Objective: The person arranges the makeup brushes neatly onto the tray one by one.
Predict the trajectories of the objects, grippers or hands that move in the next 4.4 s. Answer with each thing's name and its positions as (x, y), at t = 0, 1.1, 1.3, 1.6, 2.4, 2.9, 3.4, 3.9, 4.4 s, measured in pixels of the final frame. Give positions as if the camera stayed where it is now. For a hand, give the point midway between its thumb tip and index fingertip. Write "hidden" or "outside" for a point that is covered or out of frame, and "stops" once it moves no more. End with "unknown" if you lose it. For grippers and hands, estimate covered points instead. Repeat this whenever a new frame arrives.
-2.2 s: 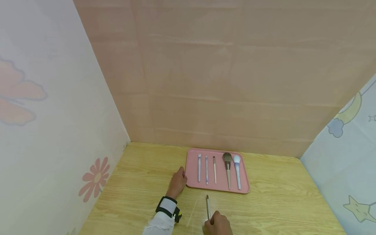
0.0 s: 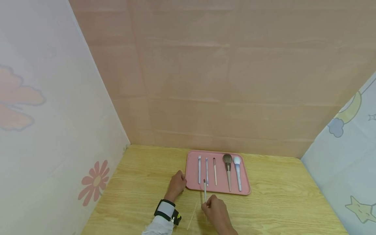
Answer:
slim beige brush with small dark tip: (206, 200) (202, 189) (201, 187) (201, 184) (200, 177) (199, 171) (198, 168) (197, 167) (195, 166)
right hand: (209, 210) (205, 197) (204, 195) (204, 193) (202, 186) (202, 179) (200, 176) (200, 173) (198, 173)

